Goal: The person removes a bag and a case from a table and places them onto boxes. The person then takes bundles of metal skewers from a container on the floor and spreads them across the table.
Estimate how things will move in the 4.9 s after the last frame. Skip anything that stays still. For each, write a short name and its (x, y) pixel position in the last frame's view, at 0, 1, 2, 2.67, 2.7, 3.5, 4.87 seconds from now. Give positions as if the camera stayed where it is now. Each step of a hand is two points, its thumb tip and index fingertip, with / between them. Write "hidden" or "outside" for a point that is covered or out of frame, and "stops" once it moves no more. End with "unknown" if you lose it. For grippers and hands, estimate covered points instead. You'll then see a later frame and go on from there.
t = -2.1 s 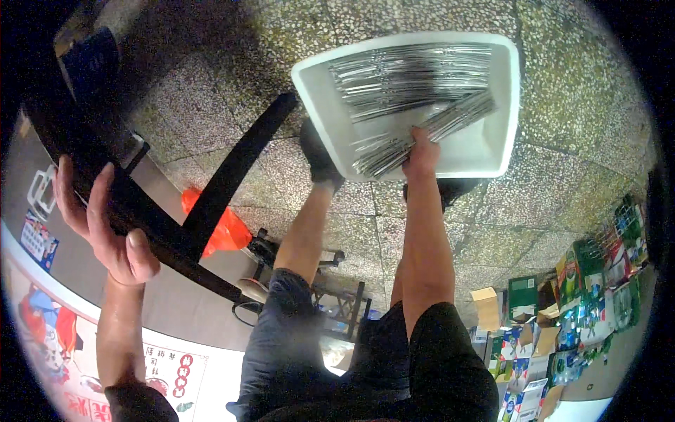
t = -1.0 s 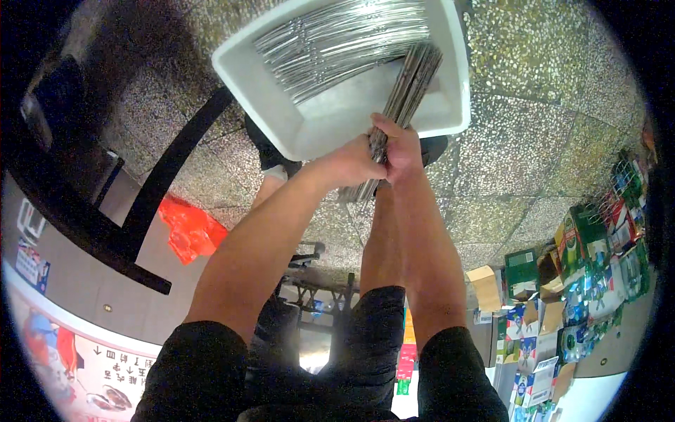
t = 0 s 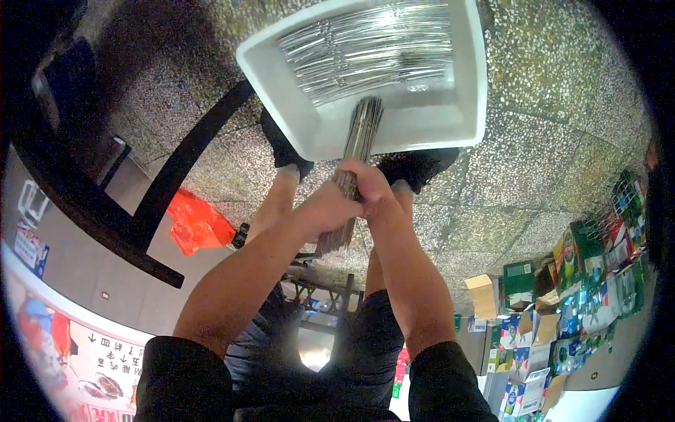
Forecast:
bundle of metal skewers: (351, 169) (340, 148) (350, 154) (342, 149) (341, 149) (346, 162) hidden
left hand: (363, 209)/(354, 196) (347, 165)/(353, 170) (360, 179)/(365, 176) (346, 160)/(356, 169) (343, 157)/(354, 167) (354, 185)/(361, 191) unknown
right hand: (343, 163)/(337, 169) (335, 137)/(333, 142) (338, 137)/(349, 133) (324, 133)/(346, 127) (325, 132)/(350, 124) (332, 155)/(344, 148) unknown

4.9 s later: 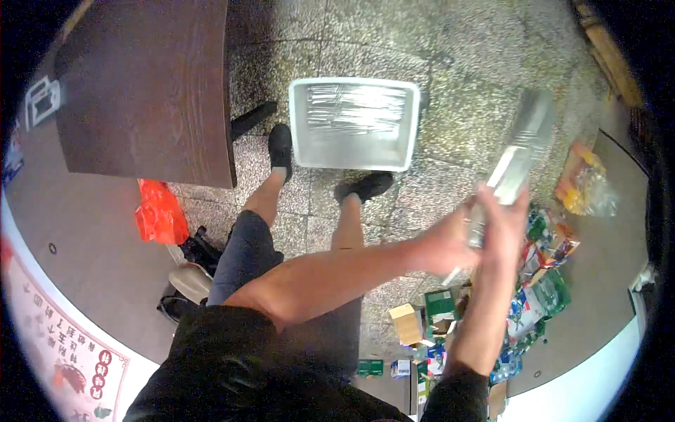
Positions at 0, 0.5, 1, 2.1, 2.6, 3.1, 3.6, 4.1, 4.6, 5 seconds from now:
bundle of metal skewers: (508, 174) (455, 298) (609, 311) outside hidden (51, 372) hidden hidden (27, 136) (39, 119)
left hand: (481, 254)/(484, 207) (463, 329)/(463, 327) (561, 362)/(579, 326) outside outside (81, 397)/(74, 386) (23, 304)/(23, 292) unknown
right hand: (482, 188)/(505, 172) (449, 294)/(449, 287) (586, 327)/(603, 307) outside unknown

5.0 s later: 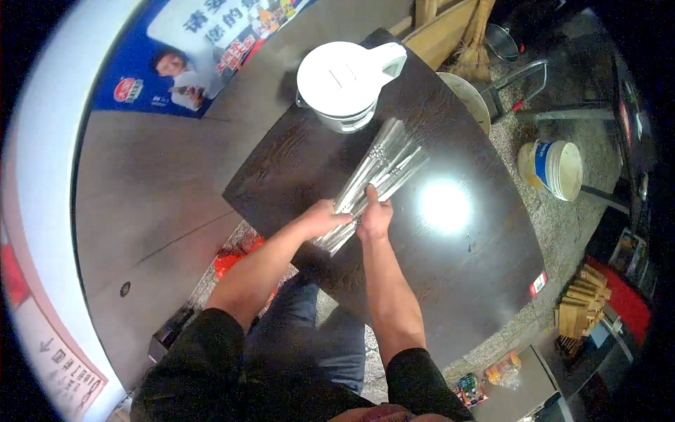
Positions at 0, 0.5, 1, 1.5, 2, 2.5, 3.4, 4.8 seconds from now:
bundle of metal skewers: (369, 185) (351, 154) (361, 158) (370, 176) (373, 175) (375, 181) (285, 198) (320, 228)
small bundle of metal skewers: hidden hidden hidden hidden hidden (391, 189) (400, 129) (488, 206)
left hand: (348, 220)/(347, 212) (328, 183)/(328, 180) (340, 190)/(340, 188) (354, 207)/(357, 205) (359, 205)/(361, 201) (356, 207)/(355, 206) (274, 243)/(271, 242) (306, 275)/(304, 269)
right hand: (372, 187)/(372, 183) (348, 153)/(347, 152) (359, 161)/(359, 160) (373, 186)/(376, 184) (372, 186)/(374, 181) (381, 190)/(382, 189) (394, 128)/(401, 129) (484, 202)/(483, 205)

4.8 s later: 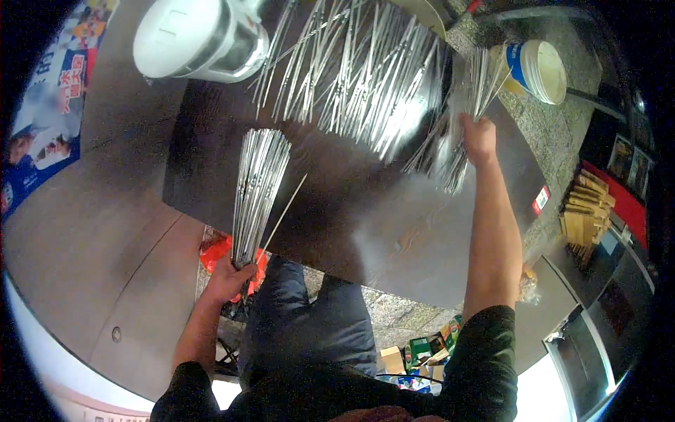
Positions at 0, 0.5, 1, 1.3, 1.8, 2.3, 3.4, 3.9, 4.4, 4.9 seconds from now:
bundle of metal skewers: (255, 206) (316, 207) (382, 209) (408, 213) (425, 215) (437, 217) (415, 241) (250, 240) (209, 224) (197, 191)
small bundle of metal skewers: (469, 121) (493, 154) (504, 179) (510, 192) (518, 202) (429, 102) stops
left hand: (255, 267)/(252, 260) (314, 269)/(309, 265) (374, 271)/(371, 267) (398, 273)/(396, 269) (413, 271)/(413, 269) (426, 272)/(424, 268) (402, 297)/(400, 289) (247, 281)/(253, 281) (203, 255)/(209, 259) (183, 264)/(188, 261)
right hand: (461, 117)/(462, 121) (500, 155)/(496, 159) (516, 186)/(511, 189) (521, 198)/(518, 203) (530, 208)/(529, 209) (527, 209)/(529, 208) (397, 274)/(393, 271) (245, 270)/(245, 263) (206, 243)/(207, 238) (192, 212)/(200, 207)

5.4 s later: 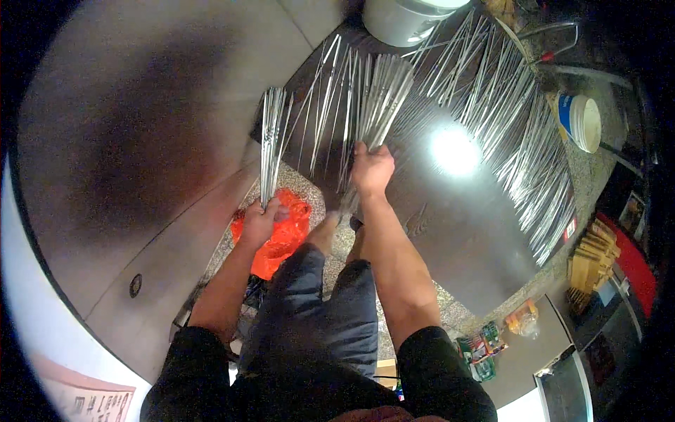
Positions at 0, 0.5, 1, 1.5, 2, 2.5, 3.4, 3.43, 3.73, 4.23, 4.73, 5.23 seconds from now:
bundle of metal skewers: (373, 127) (417, 156) (458, 191) (481, 220) (479, 242) (420, 232) (487, 263) (486, 260) (486, 255) (504, 266) (512, 270) (446, 227)
left hand: (276, 200)/(279, 200) (282, 200)/(284, 201) (308, 210)/(307, 213) (369, 243)/(363, 244) (448, 278)/(440, 278) (475, 309)/(471, 310) (477, 316)/(472, 312) (479, 313)/(474, 309) (485, 304)/(481, 301) (484, 301)/(478, 297) (481, 305)/(475, 301) (464, 306)/(458, 302)
right hand: (361, 143)/(367, 150) (416, 179)/(415, 185) (463, 218)/(458, 219) (488, 254)/(485, 254) (504, 277)/(501, 276) (508, 288)/(509, 284) (509, 304)/(506, 303) (510, 301)/(508, 300) (514, 296)/(511, 296) (521, 298)/(518, 297) (524, 300)/(521, 298) (519, 307)/(515, 309)

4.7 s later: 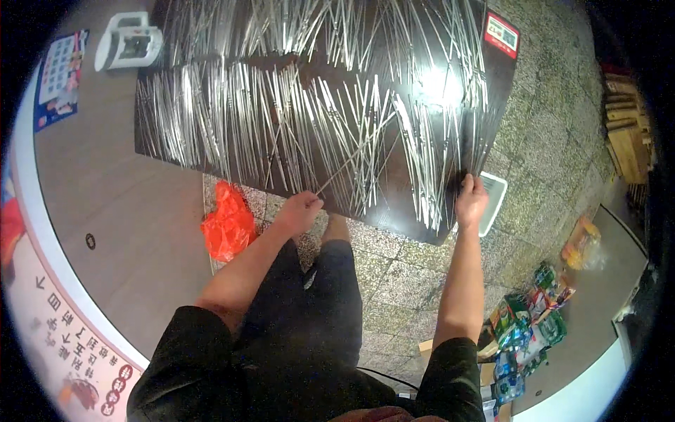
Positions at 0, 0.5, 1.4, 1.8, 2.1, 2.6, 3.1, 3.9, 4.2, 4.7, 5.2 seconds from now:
bundle of metal skewers: (471, 153) (293, 137) (293, 137) (293, 137) (293, 137) hidden hidden hidden hidden hidden hidden
bundle of metal skewers: hidden hidden hidden hidden hidden hidden (458, 185) (461, 201) (465, 208) (469, 211) (461, 226)
left hand: (320, 203)/(315, 202) (279, 211)/(277, 209) (312, 241)/(306, 237) (421, 282)/(414, 278) (436, 273)/(431, 272) (435, 263)/(432, 265) (441, 259)/(437, 261) (445, 254)/(442, 250) (464, 213)/(462, 202) (460, 226)/(455, 215) (465, 241)/(462, 239)
right hand: (468, 177)/(466, 177) (439, 187)/(433, 196) (481, 301)/(475, 306) (484, 243)/(481, 243) (457, 212)/(453, 213) (459, 177)/(461, 197) (458, 180)/(458, 188) (463, 197)/(462, 195) (464, 207)/(463, 205) (467, 208)/(465, 209) (457, 224)/(455, 225)

